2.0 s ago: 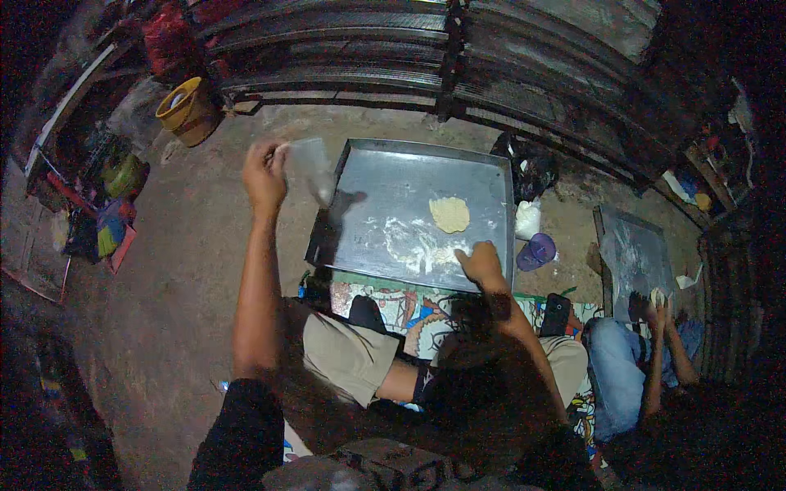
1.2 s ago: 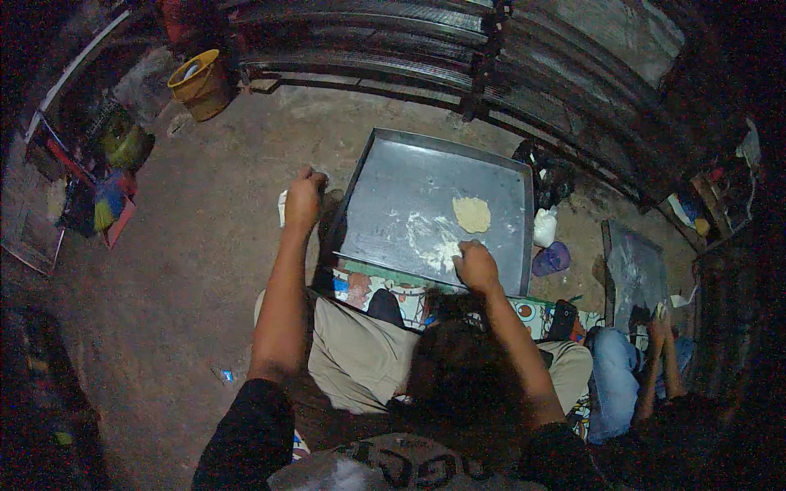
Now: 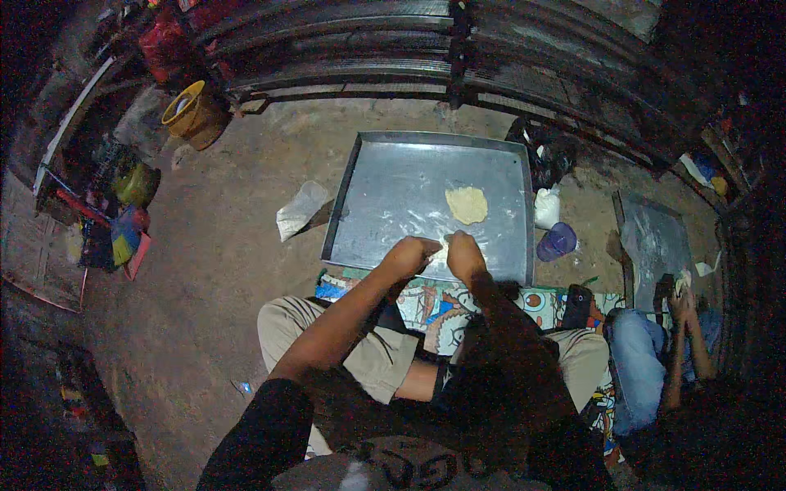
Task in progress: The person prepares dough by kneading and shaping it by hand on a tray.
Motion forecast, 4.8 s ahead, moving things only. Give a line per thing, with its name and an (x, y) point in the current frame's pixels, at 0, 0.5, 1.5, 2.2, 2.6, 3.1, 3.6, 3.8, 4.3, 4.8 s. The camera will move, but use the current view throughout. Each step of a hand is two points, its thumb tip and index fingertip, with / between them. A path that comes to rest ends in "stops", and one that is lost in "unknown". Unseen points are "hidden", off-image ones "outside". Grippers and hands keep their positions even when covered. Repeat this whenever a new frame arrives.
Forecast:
left hand: (430, 261)/(438, 249) (420, 250)/(430, 240) (450, 235)/(450, 223) (439, 253)/(445, 230) (441, 250)/(445, 236) (438, 244)/(441, 233) (436, 251)/(438, 232) (437, 246)/(441, 232) (421, 232)/(416, 228) (430, 238)/(436, 234)
right hand: (450, 251)/(453, 247) (444, 253)/(445, 250) (454, 241)/(455, 235) (465, 236)/(468, 224) (454, 248)/(460, 241) (456, 246)/(461, 232) (464, 245)/(464, 235) (450, 249)/(452, 241) (436, 252)/(437, 233) (451, 232)/(454, 218)

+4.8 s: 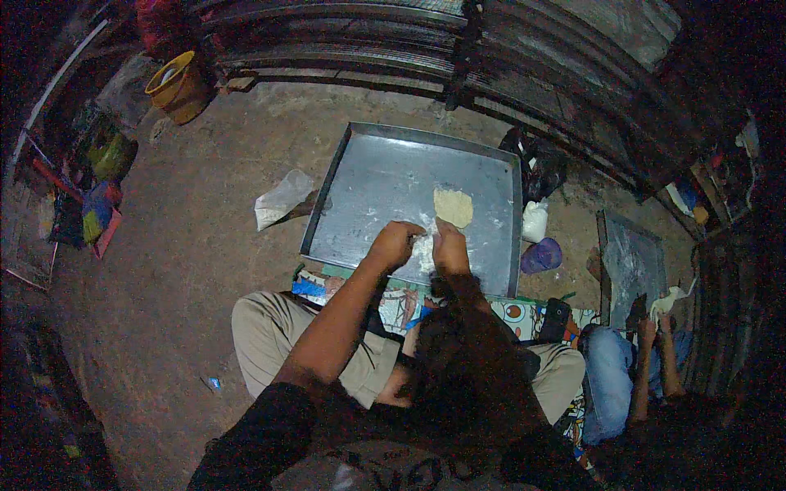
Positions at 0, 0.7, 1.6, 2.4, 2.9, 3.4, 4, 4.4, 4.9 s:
pale yellow piece of dough: (453, 207) (453, 207) (451, 199) (447, 219) (447, 219) (447, 219) (447, 222) stops
left hand: (413, 240)/(419, 236) (406, 251)/(409, 236) (418, 244)/(420, 237) (423, 245)/(426, 238) (411, 238)/(407, 236) (428, 241)/(427, 237) (407, 258)/(420, 247) (428, 249)/(431, 222) (438, 271)/(428, 241)
right hand: (434, 234)/(438, 221) (421, 260)/(415, 246) (440, 216)/(442, 195) (462, 249)/(465, 245) (421, 245)/(426, 240) (441, 244)/(440, 237) (437, 240)/(439, 225) (442, 234)/(461, 224) (457, 231)/(462, 215)

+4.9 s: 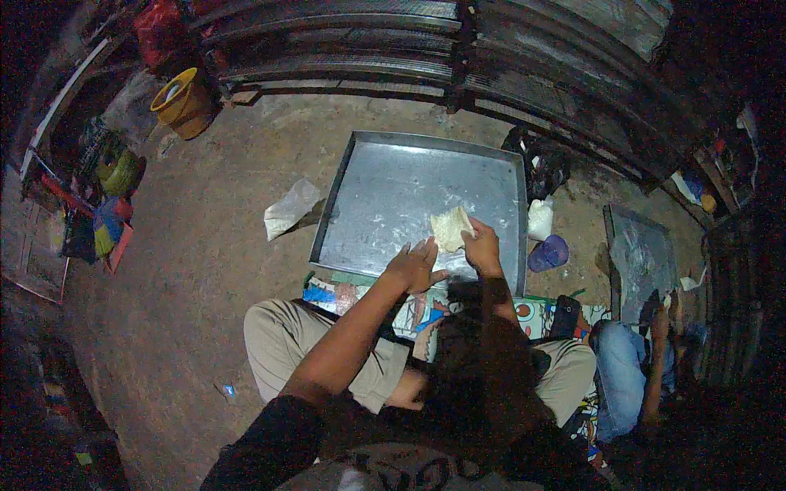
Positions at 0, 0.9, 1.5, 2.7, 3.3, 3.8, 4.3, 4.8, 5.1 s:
pale yellow piece of dough: (451, 228) (440, 233) (419, 228) (460, 241) (419, 236) (405, 231) (423, 241) (413, 244) (434, 248)
left hand: (444, 274)/(433, 244) (410, 241)/(413, 229) (415, 218)/(417, 222) (446, 226)/(454, 235) (421, 216)/(419, 226) (412, 218)/(403, 218) (414, 239)/(413, 229) (368, 212)/(399, 219) (440, 256)/(426, 230)
right hand: (461, 232)/(465, 216) (437, 248)/(437, 230) (424, 236)/(413, 236) (469, 217)/(464, 232) (455, 205)/(442, 212) (424, 266)/(433, 237) (444, 248)/(445, 243) (422, 251)/(425, 250) (439, 255)/(440, 243)

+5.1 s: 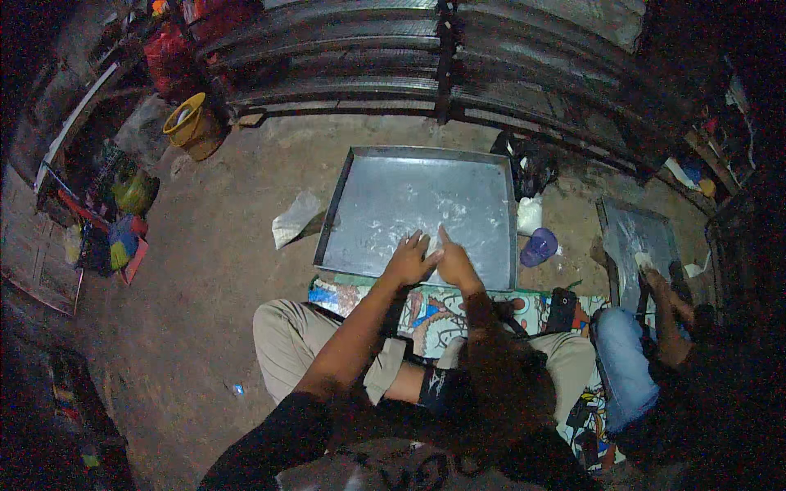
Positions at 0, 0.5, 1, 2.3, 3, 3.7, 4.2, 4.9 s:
pale yellow piece of dough: (427, 249) (395, 237) (390, 230) (387, 230) (387, 230) (392, 235) (415, 259) (426, 263)
left hand: (436, 259)/(422, 236) (402, 241)/(398, 233) (379, 231)/(379, 220) (407, 253)/(408, 251) (386, 221)/(388, 215) (388, 243)/(391, 234) (405, 255)/(404, 252) (413, 266)/(427, 245)
right hand: (435, 258)/(436, 247) (435, 264)/(449, 254) (433, 252)/(440, 242) (420, 273)/(422, 270) (396, 223)/(394, 217) (408, 250)/(399, 237) (413, 274)/(418, 254) (424, 276)/(425, 258)

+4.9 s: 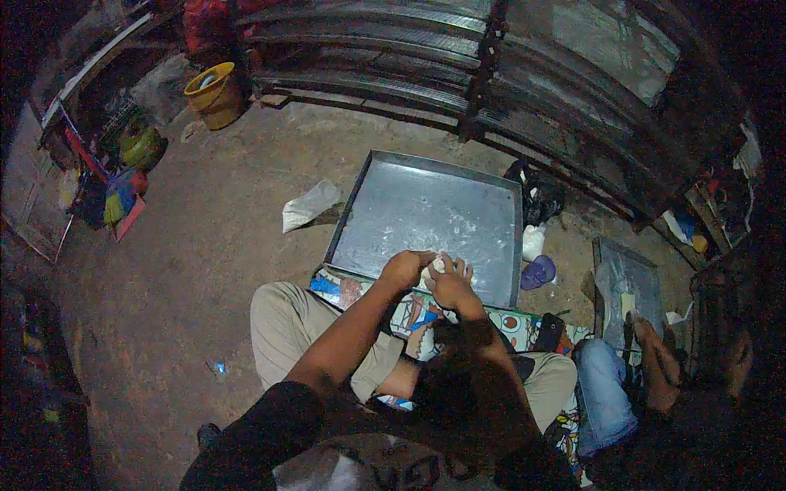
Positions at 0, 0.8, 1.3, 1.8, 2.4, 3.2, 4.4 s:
pale yellow piece of dough: (435, 269) (433, 270) (433, 270) (428, 268) (422, 259) (444, 267) (435, 270)
left hand: (420, 270)/(436, 252) (430, 258)/(433, 251) (427, 262)/(426, 258) (423, 258)/(422, 254) (452, 265)/(450, 246) (445, 262)/(445, 258) (435, 275)/(439, 252)
right hand: (428, 282)/(430, 265) (437, 263)/(441, 260) (441, 264)/(444, 265) (436, 262)/(435, 258) (472, 238)/(443, 243) (455, 250)/(458, 255) (451, 259)/(454, 259)

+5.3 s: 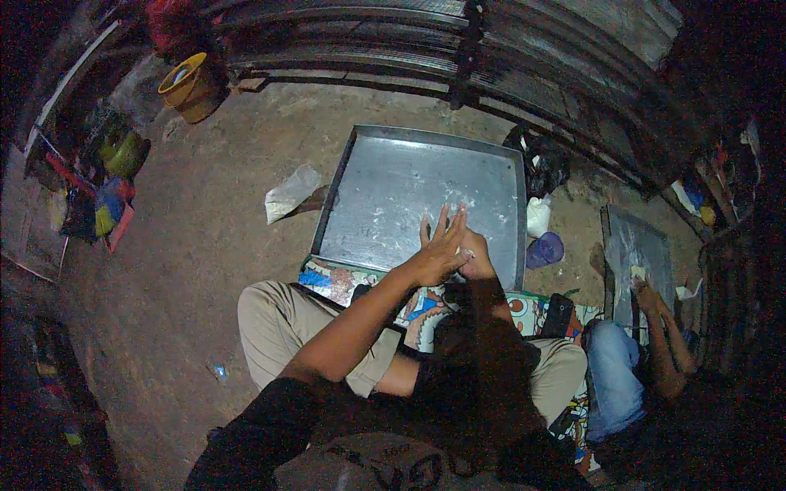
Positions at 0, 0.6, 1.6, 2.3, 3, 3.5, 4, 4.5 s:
pale yellow piece of dough: (456, 250) (398, 222) (439, 239) (451, 234) (459, 233) (444, 233) (415, 254) (469, 241)
left hand: (470, 253)/(464, 212) (379, 196)/(399, 208) (431, 211)/(450, 222) (450, 234)/(447, 223) (414, 216)/(413, 212) (411, 230)/(415, 221) (400, 224)/(403, 220) (406, 222)/(398, 230)
right hand: (445, 231)/(449, 217) (417, 228)/(417, 205) (452, 205)/(441, 231) (465, 213)/(444, 221) (445, 228)/(461, 208) (440, 239)/(450, 223) (416, 260)/(418, 255) (454, 244)/(464, 240)

